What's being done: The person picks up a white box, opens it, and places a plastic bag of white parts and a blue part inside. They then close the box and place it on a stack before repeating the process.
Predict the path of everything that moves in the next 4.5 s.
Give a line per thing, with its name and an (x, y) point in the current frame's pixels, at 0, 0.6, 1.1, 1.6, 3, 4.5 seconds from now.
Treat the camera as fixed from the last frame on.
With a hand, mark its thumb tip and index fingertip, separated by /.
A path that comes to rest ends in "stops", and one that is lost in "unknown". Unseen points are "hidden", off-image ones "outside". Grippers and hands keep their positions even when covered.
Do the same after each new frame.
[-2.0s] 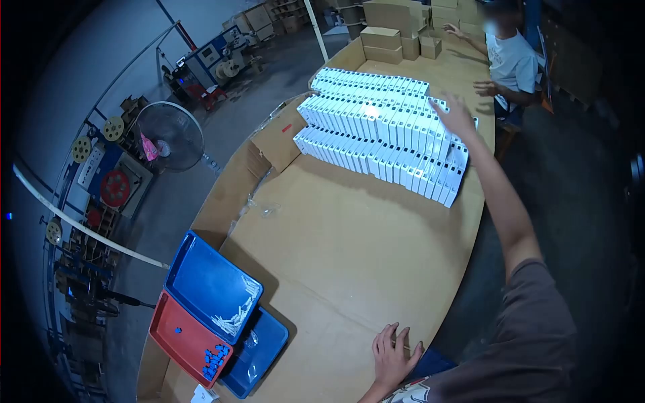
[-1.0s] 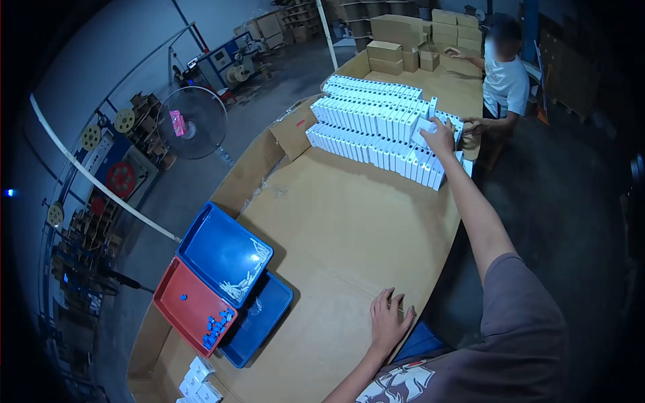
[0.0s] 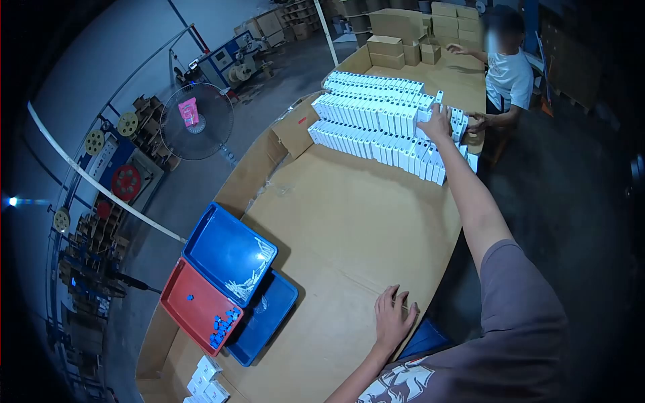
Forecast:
small white box: hidden hidden hidden (415, 150) (307, 357) (298, 384)
white box lid with logo: hidden hidden hidden hidden (295, 366) (285, 376)
left hand: (414, 305)/(406, 292) (413, 305)/(405, 292) (412, 305)/(403, 293) (394, 298)/(384, 288) (286, 362)/(297, 340) (305, 383)/(287, 370)
right hand: (418, 125)/(433, 104) (423, 120)/(432, 105) (436, 112)/(442, 104) (431, 149)/(429, 142) (306, 358)/(293, 340) (298, 376)/(298, 367)

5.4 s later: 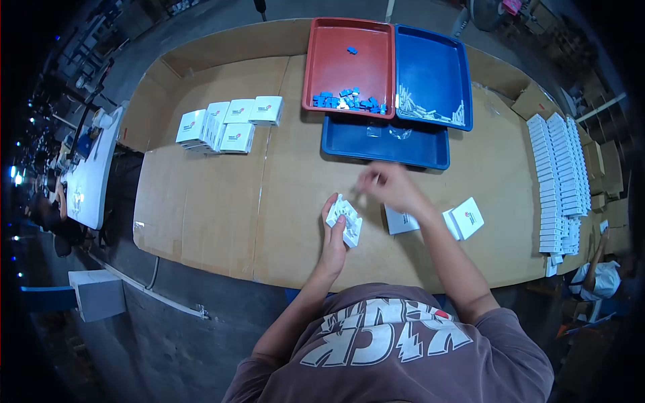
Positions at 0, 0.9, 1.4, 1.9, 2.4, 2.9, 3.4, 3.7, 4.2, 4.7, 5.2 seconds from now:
small white box: (345, 220) (354, 224) (362, 228) (363, 221) (358, 231) (329, 220) (257, 158) (238, 137) (233, 135) stops
small white box: (467, 218) (467, 218) (467, 218) (467, 218) (467, 218) (467, 218) (467, 218) (467, 218) (467, 218) (463, 215) (390, 222)
white box lid with logo: (401, 219) (382, 229) (369, 227) (367, 220) (359, 231) (326, 220) (254, 158) (236, 136) stops
white box lid with logo: (468, 218) (468, 218) (468, 218) (468, 218) (468, 218) (468, 218) (468, 218) (468, 218) (468, 218) (464, 215) (395, 221)
left hand: (340, 216)/(336, 196) (335, 205)/(362, 203) (345, 208)/(366, 209) (363, 218)/(367, 212) (365, 240)/(363, 230) (335, 229)/(329, 216) (244, 195)/(238, 191) (254, 196)/(248, 190) (256, 196)/(250, 190) (278, 191)/(275, 186) (385, 214)/(390, 202)
right hand: (360, 185)/(360, 178) (376, 251)/(381, 215) (363, 251)/(363, 215) (364, 246)/(365, 211) (366, 197)/(362, 211) (342, 185)/(339, 202) (263, 163)/(270, 154) (242, 140)/(252, 134) (306, 174)/(303, 163) (453, 223)/(474, 200) (392, 238)/(407, 198)

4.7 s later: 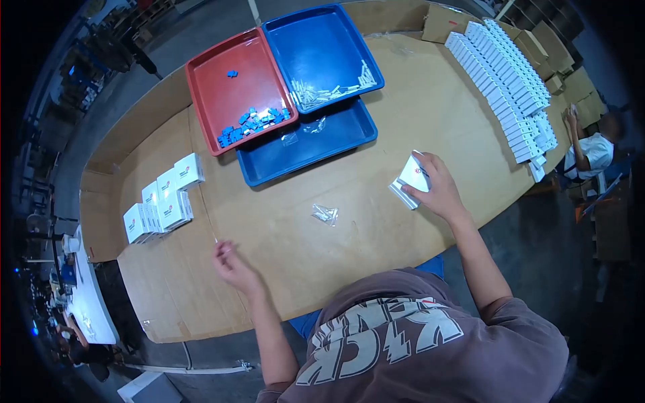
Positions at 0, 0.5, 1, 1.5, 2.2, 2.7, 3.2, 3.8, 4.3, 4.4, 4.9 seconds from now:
small white box: (414, 175) (337, 223) (328, 236) (334, 234) (313, 240) (298, 248) (295, 247) (277, 248) (286, 249) (284, 248) (278, 247)
white box lid with logo: (414, 175) (339, 223) (326, 237) (345, 206) (349, 201) stops
small blue part: hidden hidden hidden (340, 219) (320, 220) (301, 228) (297, 229) (314, 210) (264, 123) (255, 108) hidden
left hand: (227, 246)/(223, 241) (329, 219)/(332, 202) (311, 226)/(335, 215) (310, 229)/(339, 217) (329, 247)/(315, 216) (313, 245)/(295, 228) (308, 249)/(290, 229) (293, 249)/(270, 235) (293, 247)/(276, 229) (284, 249)/(273, 229) (264, 250)/(266, 230)
right hand: (406, 189)/(417, 155) (344, 242)/(338, 197) (329, 256)/(317, 222) (355, 208)/(341, 194) (319, 228)/(320, 220) (300, 236)/(301, 227) (296, 237)/(292, 228) (310, 221)/(309, 214) (281, 164)/(280, 155) (293, 216)/(289, 209) (319, 227)/(318, 215)

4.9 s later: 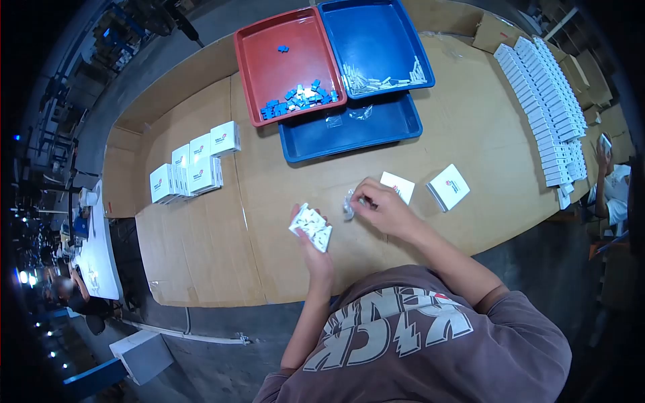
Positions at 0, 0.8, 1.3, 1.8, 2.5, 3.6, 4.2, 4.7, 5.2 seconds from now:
small white box: (311, 227) (345, 222) (348, 225) (355, 229) (308, 224) (198, 174) stops
small white box: (448, 187) (448, 187) (448, 187) (448, 187) (448, 187) (448, 187) (444, 185) (400, 216) (385, 219)
white box lid with logo: (397, 186) (354, 222) (349, 225) (355, 230) (304, 226) (196, 174) stops
white box lid with logo: (450, 186) (450, 186) (450, 186) (450, 186) (450, 186) (450, 186) (445, 185) (403, 216) (389, 218)
clear bag of white parts: (349, 205) hidden hidden hidden hidden (351, 191) stops
left hand: (295, 227)/(298, 208) (320, 209)/(347, 203) (321, 212)/(350, 206) (361, 236)/(358, 224) (291, 220)/(282, 212) (261, 234)/(253, 227) (321, 212)/(319, 204) (375, 201)/(397, 202) (372, 204)/(392, 206)
right hand: (354, 213)/(354, 201) (362, 244)/(348, 212) (359, 246)/(343, 216) (347, 195)/(356, 206) (312, 213)/(309, 208) (262, 195)/(260, 192) (450, 215)/(436, 181) (399, 238)/(391, 201) (386, 234)/(379, 201)

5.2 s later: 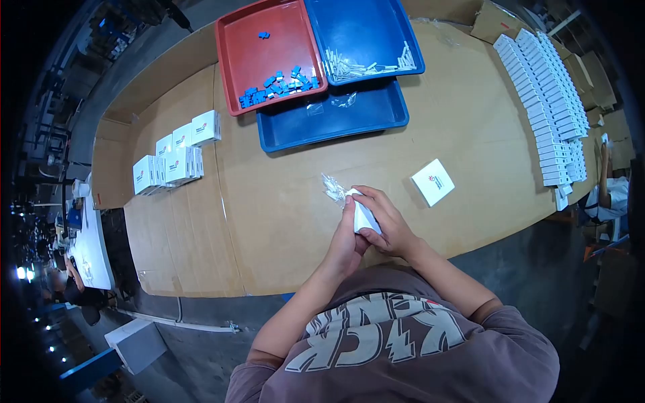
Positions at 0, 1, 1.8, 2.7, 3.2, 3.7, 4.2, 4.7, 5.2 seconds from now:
small white box: (363, 214) (341, 215) (333, 219) (305, 221) (311, 221) (286, 218) (327, 217) (332, 217) (334, 212)
white box lid with logo: (365, 214) (381, 181) (367, 191) (367, 191) (367, 191) (368, 193) (332, 216) (331, 217) (335, 212)
small blue part: hidden (352, 195) (356, 198) (337, 144) (282, 47) stops
clear bag of white parts: hidden hidden hidden (316, 214) (321, 212) (348, 157) stops
left hand: (347, 197)/(371, 200) (338, 209)/(345, 188) (343, 234)/(346, 206) (316, 230)/(306, 199) (315, 221)/(304, 192) (257, 211)/(284, 193) (303, 202)/(334, 198) (306, 203)/(336, 200) (340, 218)/(340, 208)
right hand: (360, 231)/(355, 195) (376, 188)/(379, 167) (338, 216)/(338, 196) (326, 161)/(326, 144) (324, 225)/(326, 219) (374, 209)/(362, 179) (338, 242)/(323, 203) (336, 241)/(320, 206) (340, 171)/(333, 169)

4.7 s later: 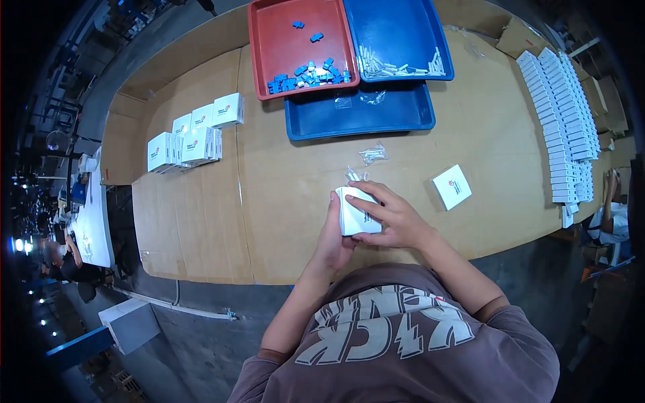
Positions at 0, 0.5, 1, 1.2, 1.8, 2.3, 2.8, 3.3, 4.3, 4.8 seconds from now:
small white box: (358, 211) (359, 206) (335, 205) (303, 205) (192, 143) (186, 144) (192, 140) stops
small white box: (451, 187) (451, 187) (451, 187) (451, 187) (451, 187) (451, 187) (445, 189) (433, 190) (379, 214) (370, 211)
white box lid with logo: (361, 211) (361, 206) (335, 206) (302, 206) (191, 143) (185, 143) (190, 140) stops
white box lid with logo: (453, 186) (453, 186) (453, 186) (453, 186) (453, 186) (453, 186) (445, 189) (434, 190) (406, 188) (423, 179)
left hand: (331, 194)/(360, 195) (364, 213)/(364, 203) (345, 210)/(340, 196) (290, 200)/(281, 189) (253, 213)/(246, 206) (255, 213)/(246, 206) (257, 210)/(253, 201) (380, 203)/(389, 201) (360, 193)/(384, 192) (379, 217)/(379, 184)
right hand: (360, 236)/(349, 199) (369, 166)/(361, 164) (334, 164)/(335, 177) (313, 195)/(305, 176) (200, 138)/(211, 122) (196, 134)/(207, 119) (439, 195)/(436, 171) (431, 215)/(432, 168) (415, 196)/(398, 173) (385, 201)/(392, 189)

